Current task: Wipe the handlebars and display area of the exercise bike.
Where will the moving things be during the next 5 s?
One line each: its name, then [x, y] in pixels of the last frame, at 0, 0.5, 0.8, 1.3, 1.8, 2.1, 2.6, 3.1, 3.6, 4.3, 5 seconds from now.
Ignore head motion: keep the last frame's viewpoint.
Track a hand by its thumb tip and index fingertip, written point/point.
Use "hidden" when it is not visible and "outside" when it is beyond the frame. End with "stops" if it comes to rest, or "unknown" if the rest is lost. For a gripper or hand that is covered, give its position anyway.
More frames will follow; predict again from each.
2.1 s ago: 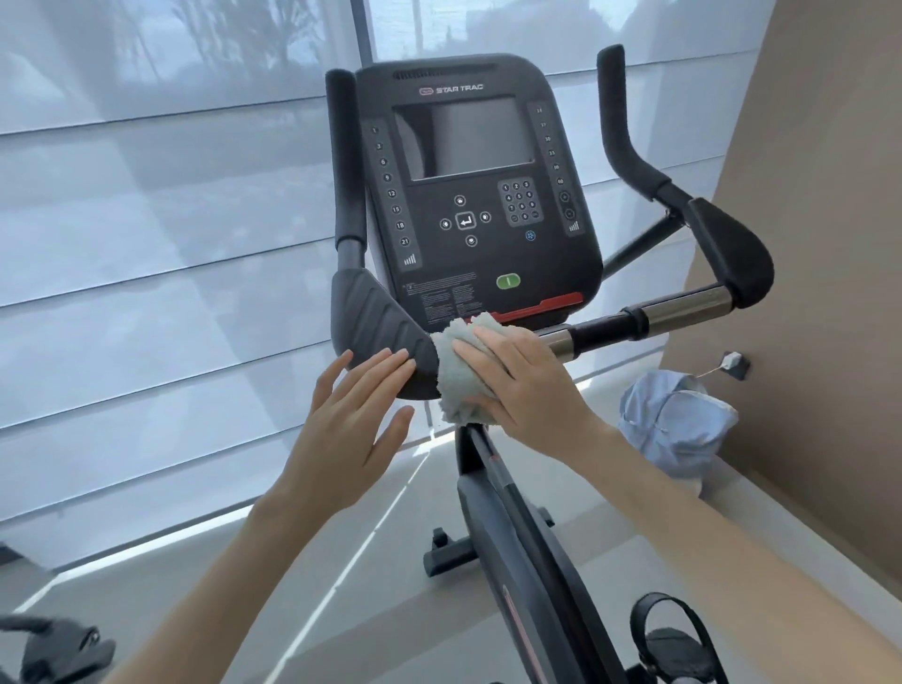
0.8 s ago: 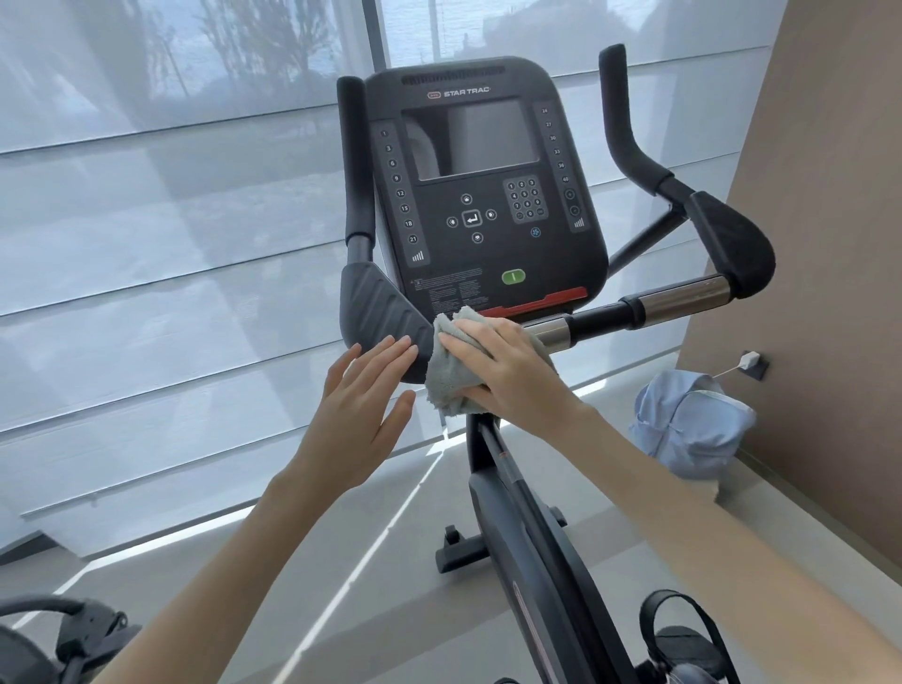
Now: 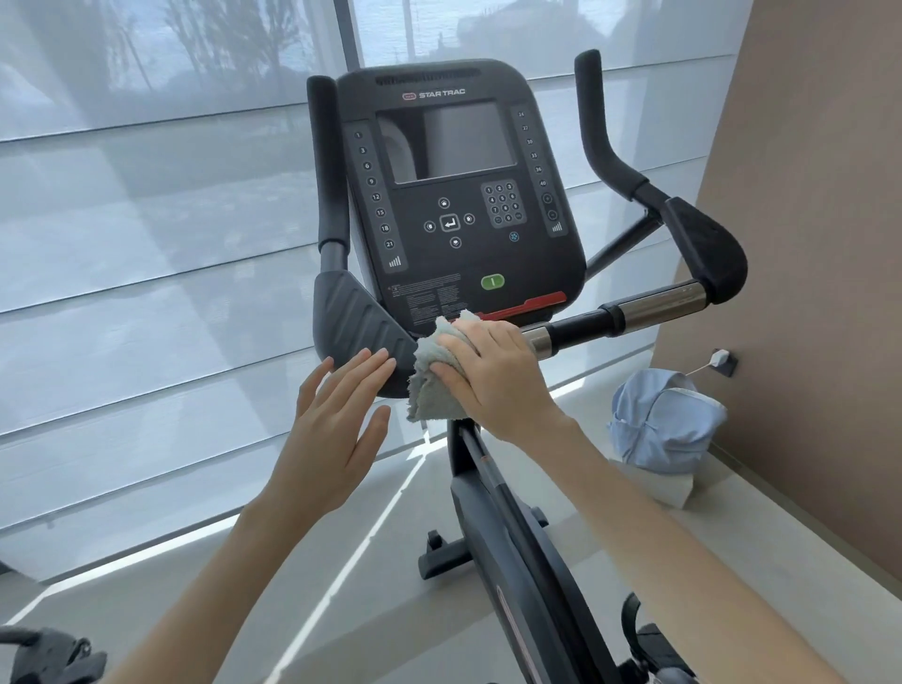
gray-green cleaning cloth: [447, 364] [427, 365] [471, 360] [346, 318] [374, 363] [478, 354] [523, 344] [535, 336] [536, 341] [557, 329] [520, 345]
left hand: [382, 402]/[391, 363] [382, 402]/[391, 364] [366, 400]/[374, 362] [285, 377]/[288, 332] [307, 378]/[315, 333] [378, 391]/[387, 350] [460, 384]/[452, 357] [458, 379]/[453, 356] [459, 373]/[455, 357] [462, 381]/[454, 358] [446, 389]/[445, 359]
right hand: [437, 354]/[447, 338] [425, 334]/[448, 350] [468, 360]/[473, 332] [338, 303]/[343, 278] [362, 384]/[365, 337] [473, 369]/[472, 332] [520, 308]/[529, 328] [534, 293]/[542, 318] [532, 342]/[531, 317] [553, 326]/[552, 305] [523, 311]/[532, 322]

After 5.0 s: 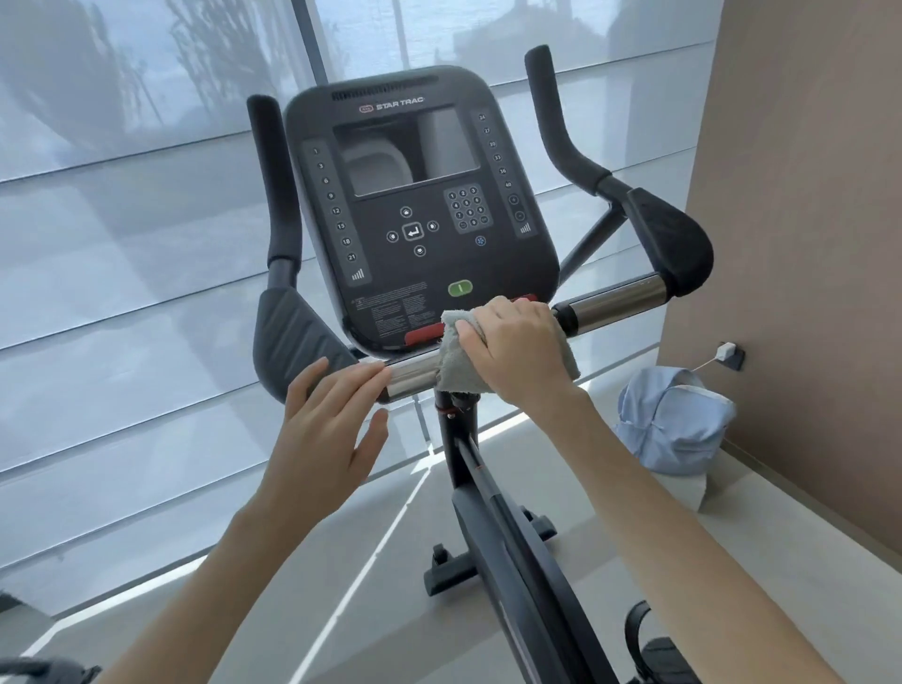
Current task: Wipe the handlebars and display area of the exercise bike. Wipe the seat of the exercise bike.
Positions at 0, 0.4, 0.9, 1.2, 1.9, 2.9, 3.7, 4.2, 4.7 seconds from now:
gray-green cleaning cloth: [469, 353] [396, 378] [445, 356] [375, 384] [460, 352] [524, 484] hidden hidden hidden
left hand: [380, 404]/[384, 372] [339, 415]/[340, 379] [328, 416]/[332, 382] [304, 424]/[310, 390] [362, 411]/[362, 377] [342, 500]/[370, 456] unknown
right hand: [466, 317]/[482, 328] [380, 375]/[386, 352] [444, 315]/[470, 340] [351, 375]/[370, 353] [456, 313]/[479, 341] [516, 532]/[504, 476] unknown

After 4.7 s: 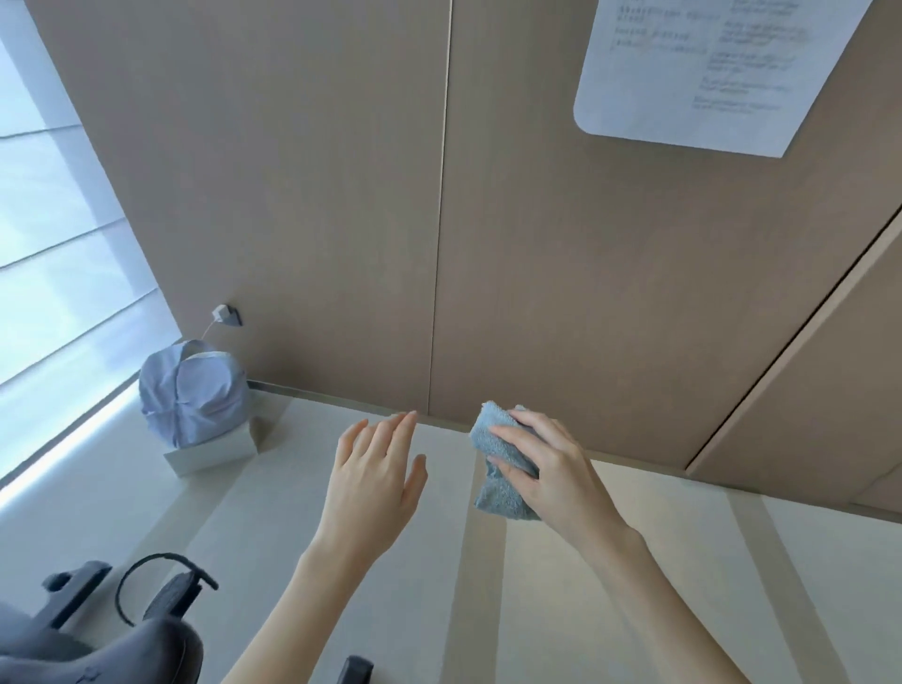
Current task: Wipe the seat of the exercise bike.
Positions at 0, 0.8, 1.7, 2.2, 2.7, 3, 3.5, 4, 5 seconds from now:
gray-green cleaning cloth: [505, 460] [272, 259] outside outside outside outside outside outside outside
left hand: [413, 457]/[406, 423] [238, 269]/[217, 265] outside outside outside outside outside outside outside
right hand: [497, 460]/[495, 432] [267, 260]/[256, 246] outside outside outside outside outside outside outside

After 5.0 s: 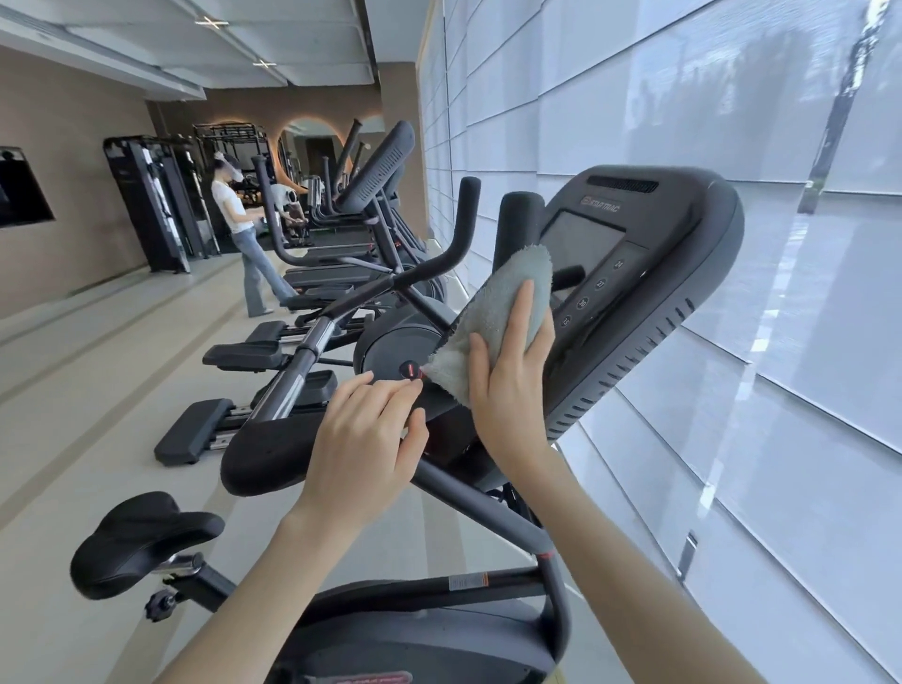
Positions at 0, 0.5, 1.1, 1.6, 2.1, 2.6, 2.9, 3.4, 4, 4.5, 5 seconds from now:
gray-green cleaning cloth: [498, 322] [504, 249] [508, 269] [488, 332] [509, 290] [495, 288] [496, 245] [498, 276] [472, 346] [486, 242] [432, 369]
left hand: [411, 407]/[411, 388] [403, 421]/[407, 390] [397, 424]/[398, 394] [395, 422]/[398, 393] [392, 419]/[401, 391] [393, 420]/[399, 390] [393, 420]/[398, 389] [394, 422]/[399, 388] [388, 420]/[397, 390] [375, 430]/[390, 404] [351, 439]/[374, 420]
right hand: [475, 330]/[521, 278] [493, 257]/[518, 206] [468, 264]/[476, 230] [460, 320]/[471, 302] [454, 289]/[481, 305] [489, 283]/[487, 269] [486, 249]/[496, 211] [490, 288]/[512, 238] [457, 354]/[479, 316] [472, 234]/[486, 206] [410, 364]/[422, 359]

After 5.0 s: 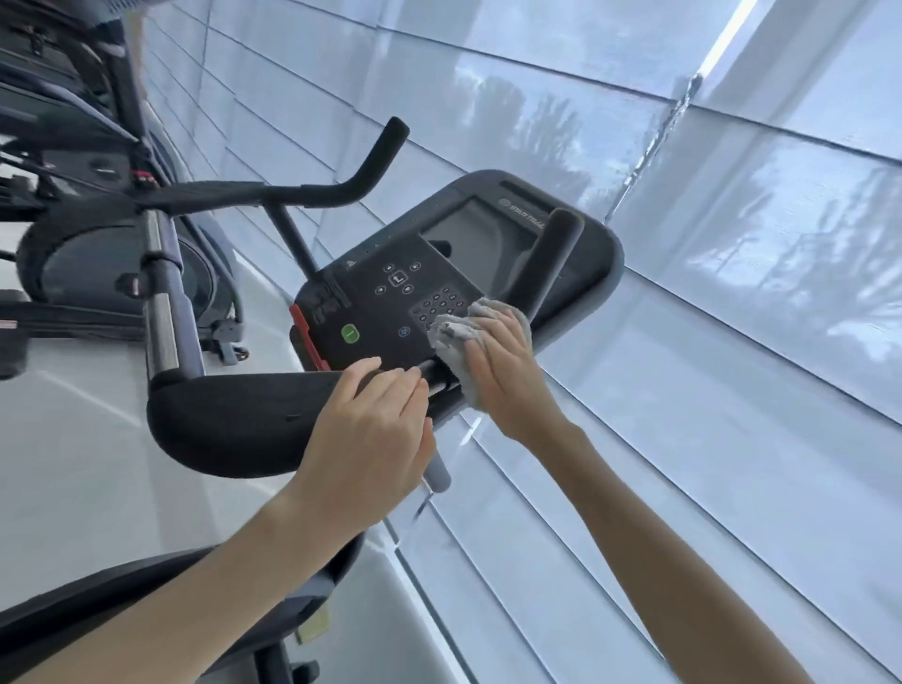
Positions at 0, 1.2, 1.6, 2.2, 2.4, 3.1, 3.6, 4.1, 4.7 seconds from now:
gray-green cleaning cloth: [474, 343] [531, 279] [512, 293] [546, 234] [538, 243] [448, 349] [420, 341] [482, 291] [456, 280]
left hand: [421, 408]/[414, 387] [425, 408]/[420, 387] [419, 402]/[418, 385] [420, 403]/[417, 385] [425, 402]/[419, 385] [391, 440]/[397, 397] [320, 432]/[338, 402] stops
right hand: [456, 335]/[450, 329] [555, 259]/[541, 247] [497, 303]/[496, 283] [533, 240]/[539, 220] [521, 257]/[540, 219] [445, 353]/[444, 346] [417, 328]/[416, 354] [471, 290]/[476, 299] [459, 263]/[463, 283]

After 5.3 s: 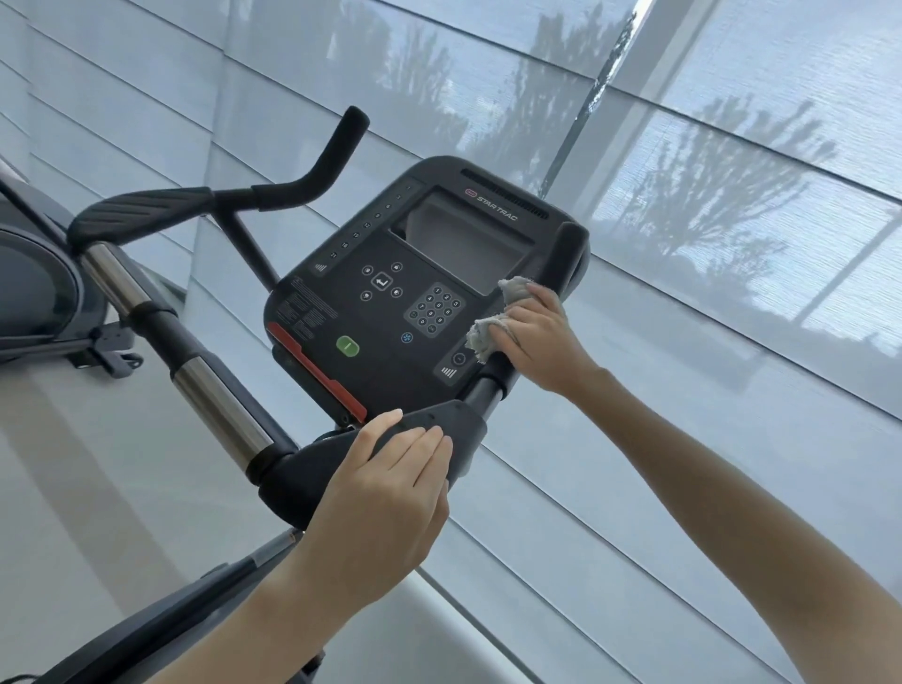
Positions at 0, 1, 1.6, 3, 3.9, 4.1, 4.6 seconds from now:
gray-green cleaning cloth: [500, 319] [477, 381] [530, 262] [398, 464] [437, 423] [443, 396] [361, 465]
left hand: [442, 479]/[441, 446] [445, 479]/[439, 445] [445, 486]/[441, 449] [290, 513]/[311, 454] [263, 520]/[293, 465] [256, 524]/[287, 469] [255, 522]/[287, 468]
right hand: [497, 320]/[491, 329] [494, 379]/[466, 370] [522, 269]/[517, 268] [372, 477]/[385, 452] [422, 420]/[407, 402] [438, 402]/[419, 393] [355, 480]/[342, 459]

